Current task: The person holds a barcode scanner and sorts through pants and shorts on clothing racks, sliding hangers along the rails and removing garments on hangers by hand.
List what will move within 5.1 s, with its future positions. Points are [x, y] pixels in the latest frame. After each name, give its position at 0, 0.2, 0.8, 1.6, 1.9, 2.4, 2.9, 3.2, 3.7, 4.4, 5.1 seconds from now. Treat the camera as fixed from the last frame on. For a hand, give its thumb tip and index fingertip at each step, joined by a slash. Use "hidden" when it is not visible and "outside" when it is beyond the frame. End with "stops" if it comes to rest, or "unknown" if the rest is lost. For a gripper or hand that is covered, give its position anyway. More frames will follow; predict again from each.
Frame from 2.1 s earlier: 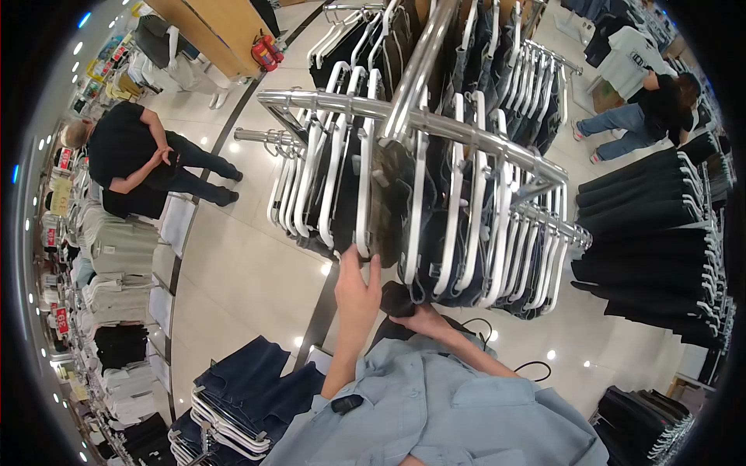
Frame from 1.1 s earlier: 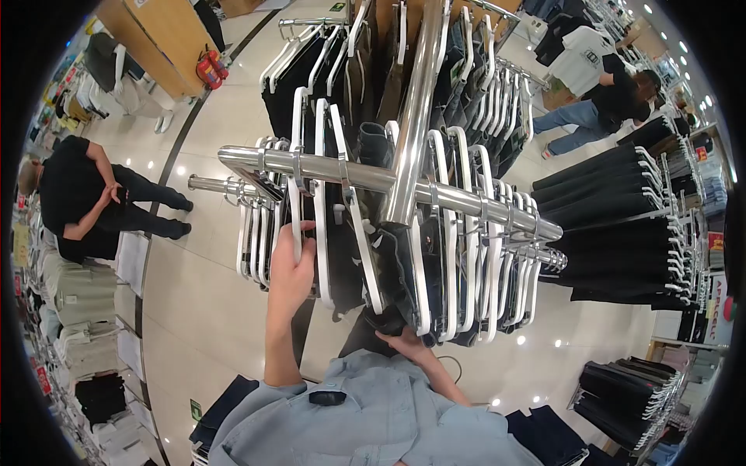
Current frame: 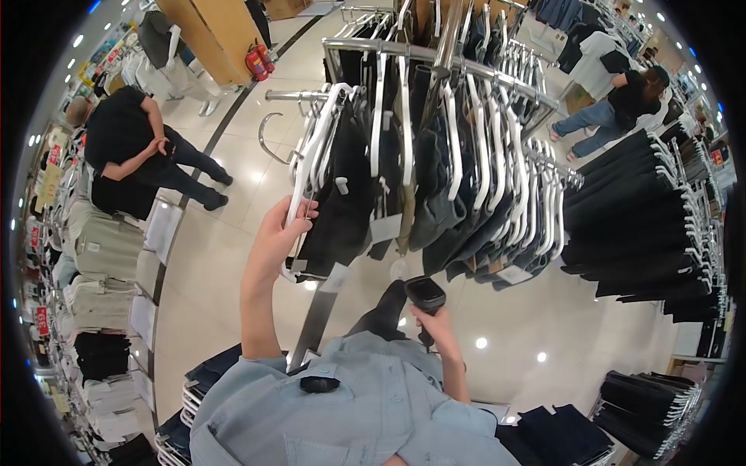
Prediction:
black barcode scanner: [425, 295] [424, 323] [393, 334] [447, 336] [449, 336] [429, 346] [415, 356] [417, 360] [428, 352] [413, 351] [428, 344]
black shorts on white hanger: [336, 204] [315, 268] [305, 326] [326, 332] [289, 337] [282, 351] [287, 375] [275, 376] [295, 333] [272, 318] [309, 347]
left hand: [306, 221]/[313, 202] [276, 266]/[285, 261] [270, 325]/[279, 326] [254, 328]/[247, 323] [186, 319]/[193, 334] [179, 263]/[189, 257] [225, 274]/[237, 291] [215, 262]/[223, 279] [173, 276]/[176, 291] [201, 300]/[191, 311] [243, 310]/[250, 300]
right hand: [410, 306]/[416, 314] [408, 334]/[412, 335] [382, 347]/[390, 336] [432, 347]/[436, 347] [434, 346]/[437, 346] [414, 362]/[422, 347] [402, 374]/[409, 349] [405, 377]/[412, 353] [411, 370]/[417, 354] [398, 366]/[405, 352] [412, 355]/[419, 352]

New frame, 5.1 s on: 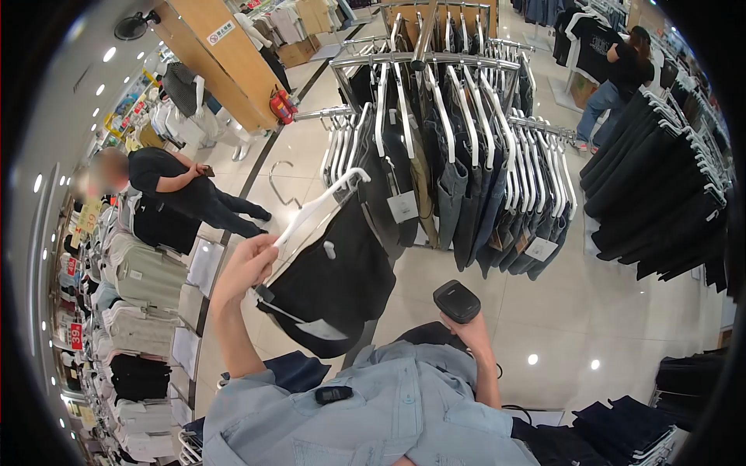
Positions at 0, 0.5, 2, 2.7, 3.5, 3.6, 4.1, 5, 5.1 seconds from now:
black barcode scanner: [457, 303] [468, 302] [490, 310] [490, 313] [494, 315] [496, 318] [500, 316] [489, 283] [507, 272]
black shorts on white hanger: [332, 274] [346, 217] [351, 160] stops
black shorts on white hanger: [394, 161] [394, 161] [385, 170] [389, 185] [392, 164] [393, 164] [387, 172] [325, 280] [349, 290]
left hand: [278, 249]/[284, 246] [322, 147]/[317, 157] [376, 133]/[366, 116] [410, 125]/[402, 123] [384, 108]/[386, 115] [385, 107]/[387, 118] [364, 110]/[359, 129] [301, 266]/[292, 284] [313, 310]/[305, 314]
right hand: [442, 315]/[449, 314] [453, 314]/[459, 312] [474, 319]/[477, 320] [474, 321]/[477, 321] [478, 322]/[481, 324] [480, 325]/[482, 326] [484, 323]/[487, 324] [473, 290]/[475, 289] [488, 278]/[489, 271]

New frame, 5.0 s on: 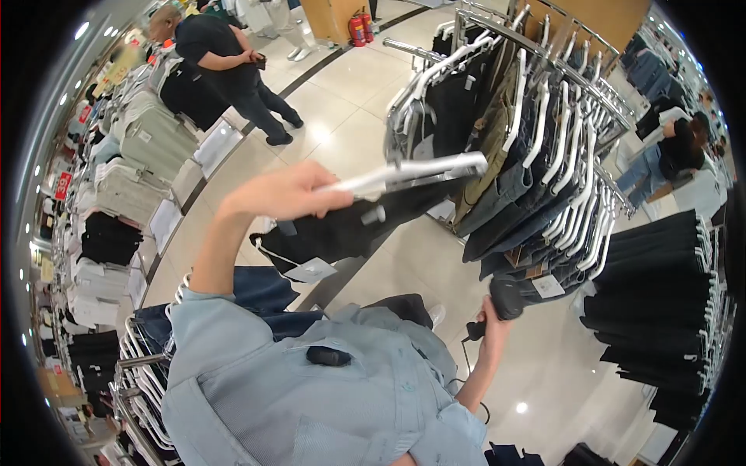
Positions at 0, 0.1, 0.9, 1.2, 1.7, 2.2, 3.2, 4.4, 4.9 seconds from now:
black barcode scanner: [504, 299] [526, 299] [535, 333] [538, 333] [519, 328] [473, 316] [448, 311] [452, 308] [456, 309]
black shorts on white hanger: [356, 221] [374, 243] [447, 328] [452, 331] [457, 302] [384, 256] [326, 204] [353, 196] [345, 187]
left hand: [349, 201]/[325, 215] [337, 255]/[324, 254] [403, 350]/[396, 345] [436, 369]/[427, 361] [446, 294]/[432, 299] [373, 200]/[374, 211] [271, 126]/[269, 141] [291, 119]/[299, 125] [291, 118]/[301, 125]
right hand: [486, 298]/[488, 297] [507, 295]/[509, 289] [518, 329]/[517, 327] [522, 329]/[520, 328] [505, 324]/[504, 322] [455, 325]/[468, 308] [425, 326]/[433, 312] [434, 315]/[444, 308] [437, 319]/[446, 306]

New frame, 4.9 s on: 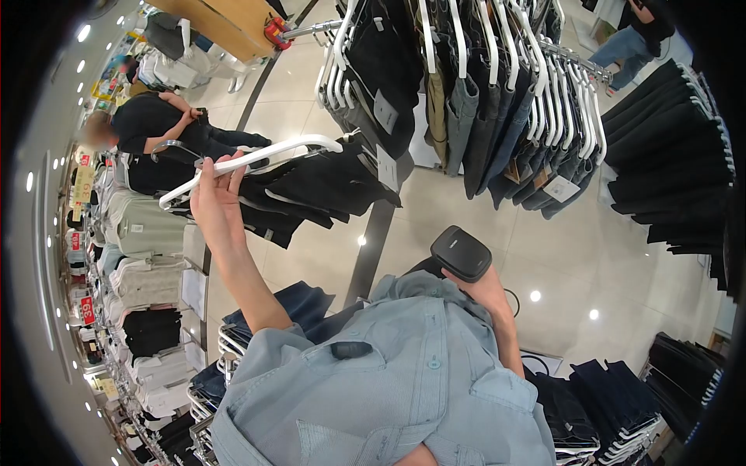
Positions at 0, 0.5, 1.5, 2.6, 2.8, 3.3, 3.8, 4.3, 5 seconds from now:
black barcode scanner: [460, 254] [463, 254] [463, 258] [443, 248] [452, 249] [481, 231] [466, 227] [439, 218] [421, 230]
black shorts on white hanger: [297, 186] [305, 197] [295, 204] [361, 216] [376, 196] [386, 111] [413, 87] [393, 86] [398, 77]
left hand: [205, 160]/[219, 159] [204, 163]/[214, 162] [227, 152]/[230, 162] [325, 175]/[334, 167] [348, 142]/[349, 133] [378, 18]/[374, 22] outside outside outside
right hand: [443, 273]/[451, 255] [445, 269]/[456, 259] [452, 277]/[458, 259] [425, 268]/[434, 252] [434, 265]/[445, 264] [461, 243]/[468, 243] [443, 232]/[450, 233] [416, 222]/[423, 224] [398, 231]/[403, 235]

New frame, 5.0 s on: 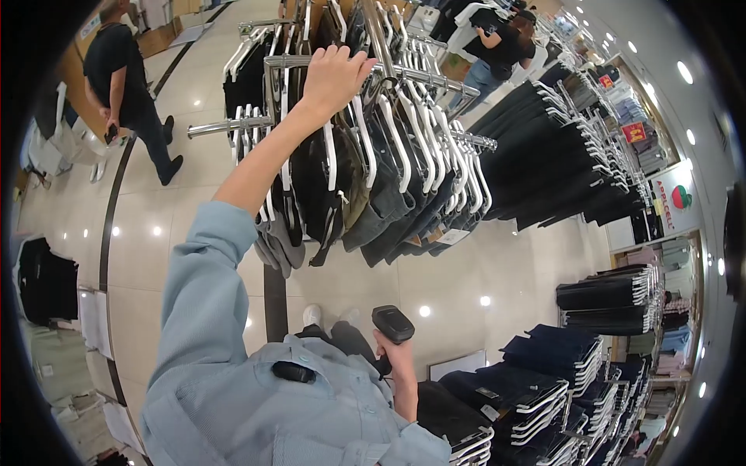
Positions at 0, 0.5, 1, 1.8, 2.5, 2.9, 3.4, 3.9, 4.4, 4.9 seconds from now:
black barcode scanner: [393, 325] [389, 326] [414, 324] [438, 307] [491, 300] [491, 303] [494, 298] [484, 293] [467, 301] [461, 304]
olive shorts on white hanger: [353, 186] [353, 186] [353, 186] [353, 186] [353, 186] [353, 186] [353, 186] [353, 187] [342, 184] [330, 253]
left hand: [375, 63]/[357, 63] [370, 80]/[373, 49] [366, 88]/[356, 54] [367, 91]/[356, 54] [347, 95]/[341, 50] [332, 91]/[337, 57] [339, 87]/[341, 50] [372, 122]/[361, 92] [363, 105]/[352, 112] [354, 188]/[347, 225]
right hand: [375, 332]/[379, 334] [372, 333]/[376, 335] [398, 331]/[400, 332] [425, 317]/[428, 320] [481, 308]/[483, 310] [481, 312]/[483, 313] [485, 307]/[487, 307] [471, 303]/[475, 303] [451, 312]/[454, 309] [448, 317]/[451, 316]

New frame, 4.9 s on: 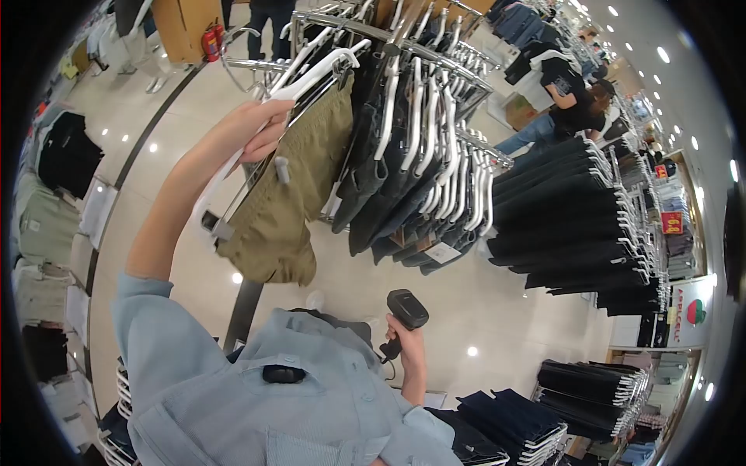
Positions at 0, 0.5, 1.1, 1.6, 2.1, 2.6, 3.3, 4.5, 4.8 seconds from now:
black barcode scanner: [407, 310] [391, 282] [408, 304] [407, 305] [431, 284] [351, 322] [366, 334] [356, 343] [351, 343]
black shorts on white hanger: [318, 143] [318, 143] [318, 143] [318, 143] [318, 143] [318, 143] [318, 143] [318, 126] [311, 132]
olive shorts on white hanger: [286, 192] [250, 252] [296, 235] [311, 233] [319, 296] [293, 309] [319, 285] [310, 312] [308, 311]
left hand: [289, 101]/[268, 128] [257, 185]/[233, 209] [319, 173]/[303, 193] [319, 199]/[306, 214] [309, 333]/[306, 324] [318, 341]/[330, 333] [340, 346]/[343, 337] [310, 88]/[297, 97] [302, 97]/[285, 101]
right hand: [388, 317]/[391, 318] [370, 292]/[375, 296] [388, 313]/[392, 314] [387, 314]/[392, 315] [423, 290]/[426, 297] [356, 342]/[361, 336] [360, 362]/[354, 335] [359, 372]/[346, 340] [358, 371]/[343, 340]

